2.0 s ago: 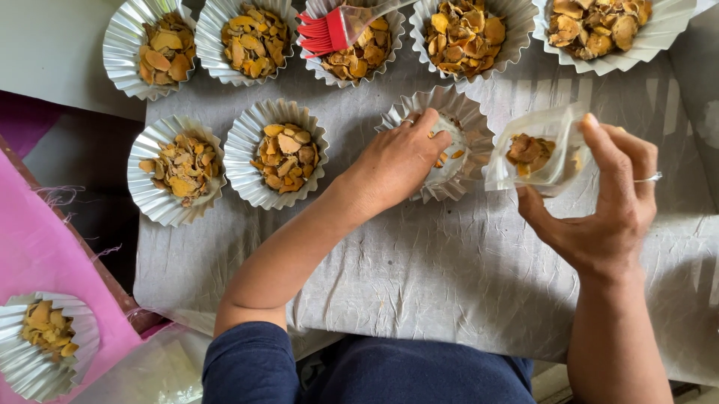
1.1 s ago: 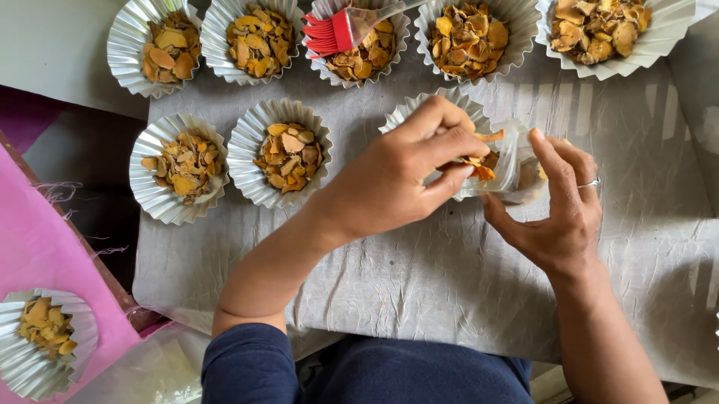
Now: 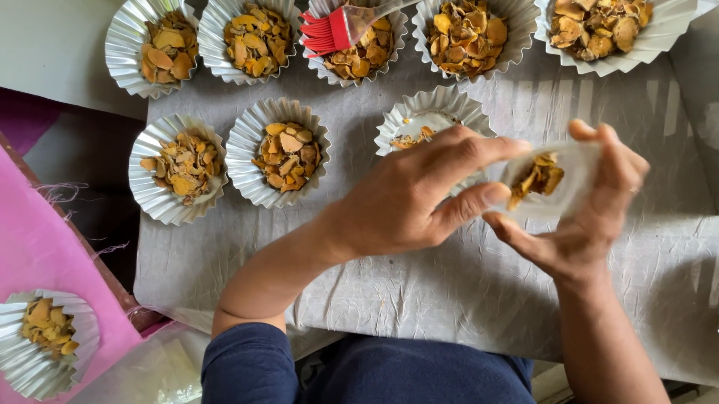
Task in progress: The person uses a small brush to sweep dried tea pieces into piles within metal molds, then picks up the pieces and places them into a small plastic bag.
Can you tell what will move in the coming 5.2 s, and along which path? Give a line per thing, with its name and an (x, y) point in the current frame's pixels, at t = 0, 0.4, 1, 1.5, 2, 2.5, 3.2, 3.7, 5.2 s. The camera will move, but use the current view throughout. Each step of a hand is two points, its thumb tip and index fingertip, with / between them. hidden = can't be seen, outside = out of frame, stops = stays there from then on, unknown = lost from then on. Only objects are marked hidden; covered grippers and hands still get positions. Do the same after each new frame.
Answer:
small clear plastic bag: (545, 180) (584, 166) (556, 157) (552, 160) (542, 160) (515, 167) (586, 137) (573, 145) (552, 153)
left hand: (496, 196)/(518, 152) (425, 138)/(447, 117) (403, 152)/(426, 152) (425, 154)/(431, 161) (415, 151)/(436, 160) (482, 167)/(488, 154) (438, 148)/(466, 148) (402, 165)/(431, 156) (424, 158)/(440, 165)
right hand: (498, 215)/(601, 137) (534, 195)/(651, 129) (511, 194)/(610, 122) (517, 193)/(606, 125) (515, 193)/(591, 125) (479, 195)/(546, 133) (537, 168)/(640, 108) (527, 178)/(634, 113) (517, 183)/(608, 121)

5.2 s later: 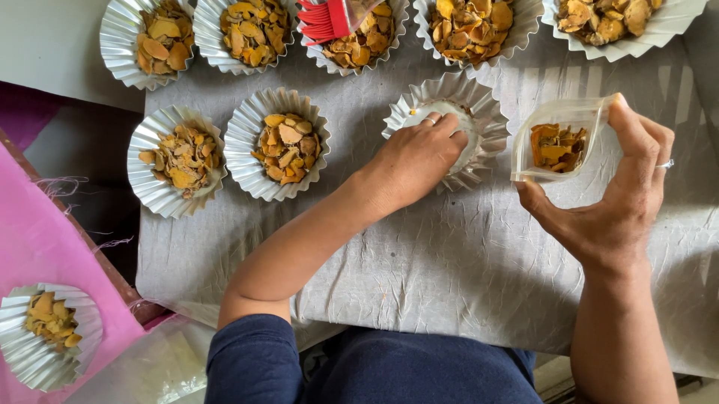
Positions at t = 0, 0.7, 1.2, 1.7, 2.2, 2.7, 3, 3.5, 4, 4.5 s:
small clear plastic bag: (558, 141) (555, 144) (551, 145) (526, 158) (548, 148) (540, 151) (540, 150) (549, 150) (551, 149) (544, 152)
fluted metal mold: (447, 131) (447, 131) (447, 131) (447, 131) (447, 131) (447, 131) (447, 131) (432, 147) (431, 140) (440, 133)
left hand: (426, 148)/(442, 155) (429, 140)/(445, 149) (424, 138)/(440, 149) (498, 167)/(518, 153) (414, 131)/(427, 125) (415, 141)/(439, 143) (407, 125)/(418, 109) (397, 101)/(430, 87) (385, 91)/(415, 74) (378, 147)/(394, 158)
right hand: (521, 173)/(617, 106) (520, 171)/(613, 109) (520, 171)/(609, 109) (488, 182)/(563, 121) (513, 178)/(609, 111) (507, 177)/(598, 113) (508, 182)/(597, 115) (512, 184)/(611, 113) (514, 182)/(613, 113) (511, 181)/(604, 113)

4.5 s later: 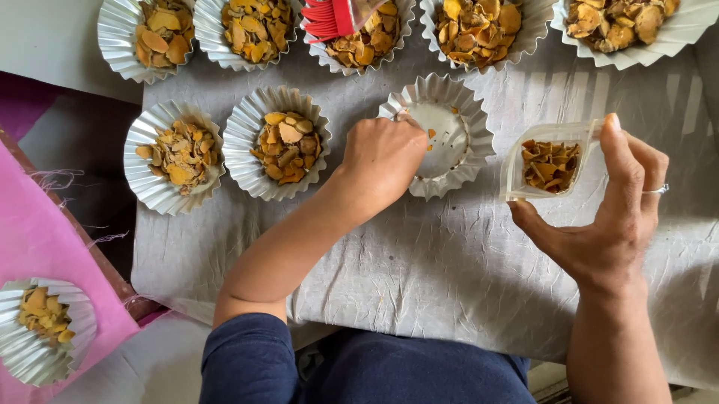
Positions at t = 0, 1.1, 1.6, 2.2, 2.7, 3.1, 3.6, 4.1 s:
fluted metal mold: (436, 136) (436, 136) (436, 136) (437, 139) (425, 146) stops
left hand: (380, 148)/(395, 159) (404, 157)/(400, 168) (426, 133)/(439, 133) (435, 116)/(450, 125) (430, 138)/(426, 141) (407, 157)/(432, 146) (397, 144)/(423, 136) (411, 120)/(415, 135)
right hand: (513, 188)/(613, 124) (511, 192)/(608, 128) (521, 191)/(630, 123) (519, 188)/(627, 121) (516, 191)/(622, 123) stops

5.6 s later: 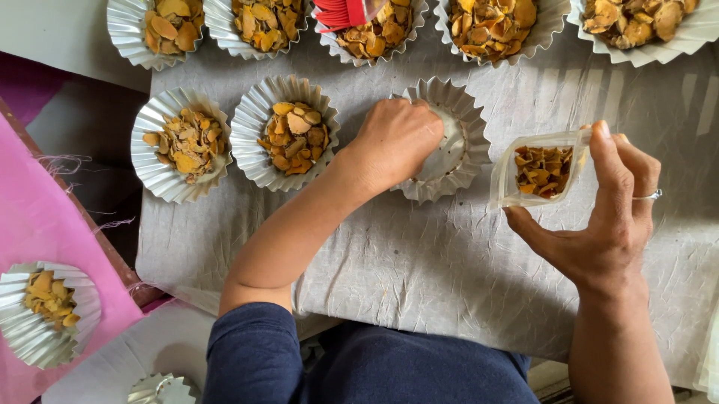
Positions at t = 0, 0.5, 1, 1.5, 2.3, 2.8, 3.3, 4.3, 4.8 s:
small clear plastic bag: (541, 169) (520, 183) (526, 181) (544, 194) (520, 218) (519, 220) (521, 224) (542, 256) (652, 283)
left hand: (397, 132)/(410, 147) (458, 166)/(460, 171) (510, 254)/(515, 163) (498, 215)/(511, 197) (513, 204)/(504, 194) (509, 196)/(499, 199) (520, 204)/(504, 203) (516, 235)/(470, 235) (463, 217)/(418, 201)
right hand: (508, 196)/(601, 132) (498, 200)/(581, 145) (481, 229)/(590, 146) (585, 186)/(552, 160) (534, 197)/(533, 186) (521, 202)/(519, 197) (542, 214)/(528, 198) (585, 228)/(572, 215) unknown

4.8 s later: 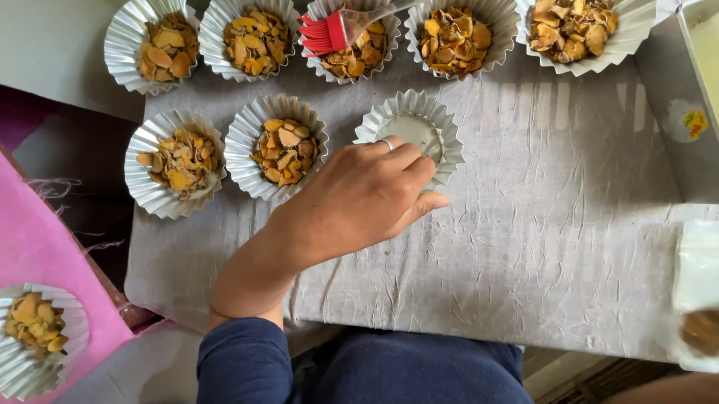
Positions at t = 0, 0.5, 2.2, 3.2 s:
small clear plastic bag: (617, 264) (657, 279) (651, 296) (649, 289)
fluted metal mold: (410, 139) (410, 139) (477, 152) (501, 155)
fluted metal mold with dried tea pieces: (275, 147) (275, 147) (275, 147) (377, 142)
left hand: (444, 205)/(404, 192) (459, 237)/(426, 225) (444, 226)/(467, 187) (392, 181)/(390, 185)

